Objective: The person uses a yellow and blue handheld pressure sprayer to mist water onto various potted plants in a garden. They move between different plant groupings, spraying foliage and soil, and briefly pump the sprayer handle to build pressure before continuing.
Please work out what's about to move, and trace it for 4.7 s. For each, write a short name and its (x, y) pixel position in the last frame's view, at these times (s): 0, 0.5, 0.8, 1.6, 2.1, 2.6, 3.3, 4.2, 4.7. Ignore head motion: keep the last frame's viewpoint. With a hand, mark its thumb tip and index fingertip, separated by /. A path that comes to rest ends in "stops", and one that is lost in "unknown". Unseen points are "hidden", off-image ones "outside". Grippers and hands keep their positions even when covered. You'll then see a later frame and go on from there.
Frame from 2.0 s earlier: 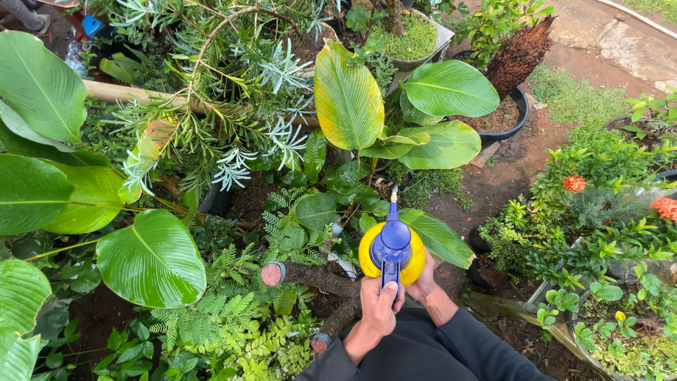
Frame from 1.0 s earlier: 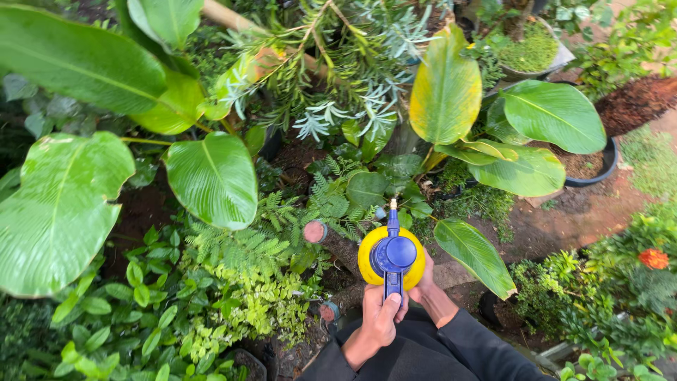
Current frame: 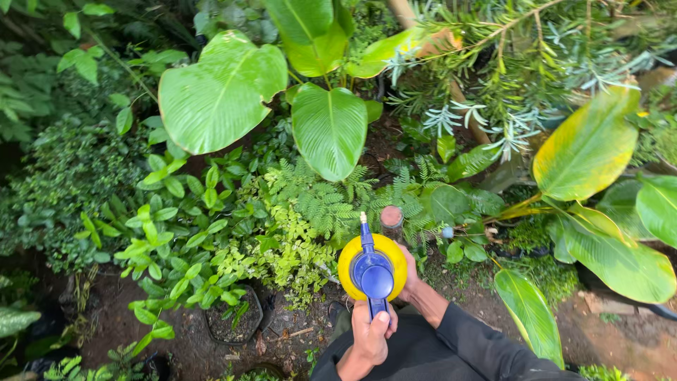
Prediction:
yellow and blue pressure sprayer: (372, 270) (342, 278) (335, 283) (329, 292) (323, 301) (312, 314) (294, 333) (283, 349) (282, 349)
left hand: (383, 314)/(390, 327) (355, 328)/(367, 338) (346, 330)/(360, 340) (337, 334)/(353, 345) (332, 344)/(351, 354) (322, 353)/(342, 364) (305, 370)/(329, 372) outside outside/(319, 380)
right hand: (395, 242)/(371, 247) (363, 245)/(342, 254) (357, 251)/(335, 260) (350, 259)/(331, 268) (344, 266)/(325, 278) (331, 274)/(314, 288) (309, 290)/(294, 307) (297, 304)/(286, 324) (296, 303)/(286, 325)

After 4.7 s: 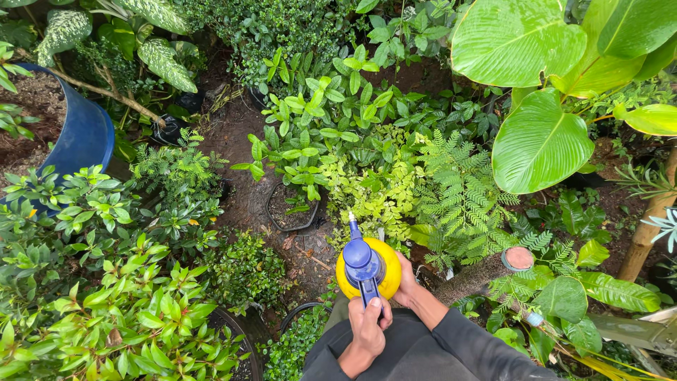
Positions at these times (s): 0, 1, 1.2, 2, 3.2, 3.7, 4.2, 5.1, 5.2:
yellow and blue pressure sprayer: (366, 269) (377, 268) (382, 266) (392, 268) (411, 267) (429, 270) (434, 275) (436, 291) (437, 292)
left hand: (374, 300)/(386, 319) (386, 300)/(396, 319) (390, 298)/(400, 319) (399, 300)/(407, 321) (418, 300)/(417, 322) (436, 302)/(430, 325) (439, 304)/(435, 328) (441, 317)/(438, 340) (441, 318)/(439, 342)
right hand: (392, 250)/(371, 256) (404, 251)/(381, 255) (408, 251)/(385, 254) (417, 253)/(394, 253) (435, 256)/(413, 251) (453, 263)/(429, 254) (459, 272)/(435, 262) (460, 290)/(437, 279) (460, 291)/(437, 280)

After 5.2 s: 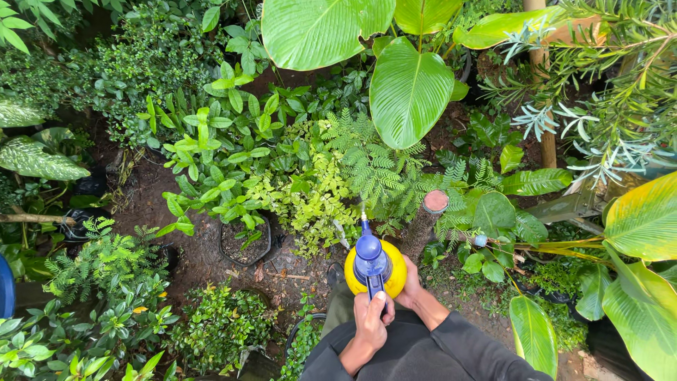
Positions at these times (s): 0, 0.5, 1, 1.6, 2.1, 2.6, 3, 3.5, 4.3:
yellow and blue pressure sprayer: (373, 268) (381, 272) (394, 274) (397, 271) (393, 268) (375, 263) (363, 259) (344, 232) (336, 234)
left hand: (378, 293)/(389, 314) (387, 298)/(395, 319) (401, 301)/(406, 324) (404, 299)/(409, 320) (400, 296)/(405, 318) (383, 300)/(388, 318) (368, 301)/(377, 316) (340, 275)/(354, 296) (330, 282)/(349, 303)
right hand: (397, 253)/(375, 254) (404, 258)/(382, 257) (419, 262)/(395, 259) (422, 260)/(399, 259) (416, 254)/(393, 252) (398, 242)/(377, 243) (387, 235)/(365, 238) (377, 211)/(353, 212) (374, 211)/(349, 215)

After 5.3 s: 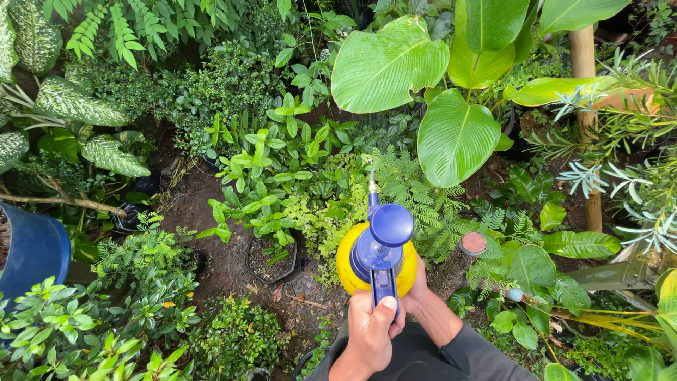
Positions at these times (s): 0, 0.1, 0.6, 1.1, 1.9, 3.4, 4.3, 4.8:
yellow and blue pressure sprayer: (377, 258) (374, 259) (365, 267) (351, 286) stops
left hand: (390, 299)/(395, 329) (390, 301)/(396, 331) (384, 311)/(396, 335) (384, 324)/(399, 344) (379, 322)/(396, 341) (379, 319)/(395, 341) (380, 325)/(395, 340) (378, 325)/(392, 344)
right hand: (402, 242)/(379, 245) (399, 244)/(377, 248) (390, 249)/(372, 257) (368, 260)/(356, 273) (368, 260)/(358, 271) (374, 261)/(361, 270) stops

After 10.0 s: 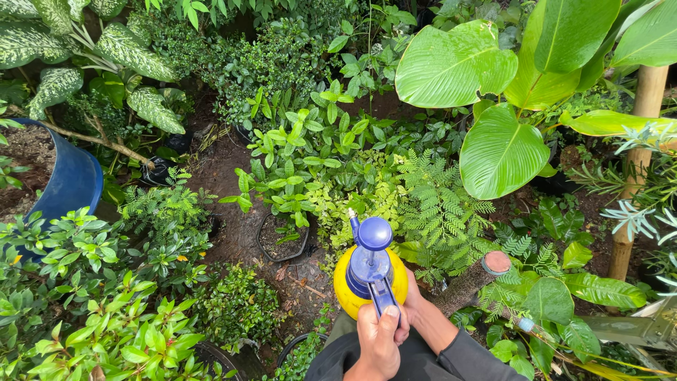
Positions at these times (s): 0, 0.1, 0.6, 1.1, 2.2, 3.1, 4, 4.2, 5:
yellow and blue pressure sprayer: (370, 277) (369, 278) (369, 280) (372, 280) (369, 273) (374, 266) (373, 257) stops
left hand: (390, 308)/(401, 329) (390, 308)/(401, 329) (388, 308)/(399, 331) (391, 308)/(401, 329) (384, 297)/(396, 315) (389, 291)/(402, 310) (386, 279)/(401, 298) (384, 279)/(399, 296) (384, 272)/(399, 291)
right hand: (391, 258)/(372, 262) (391, 259)/(372, 262) (390, 260)/(370, 266) (394, 259)/(371, 266) (391, 260)/(369, 263) (398, 250)/(376, 251) (399, 243)/(375, 246) stops

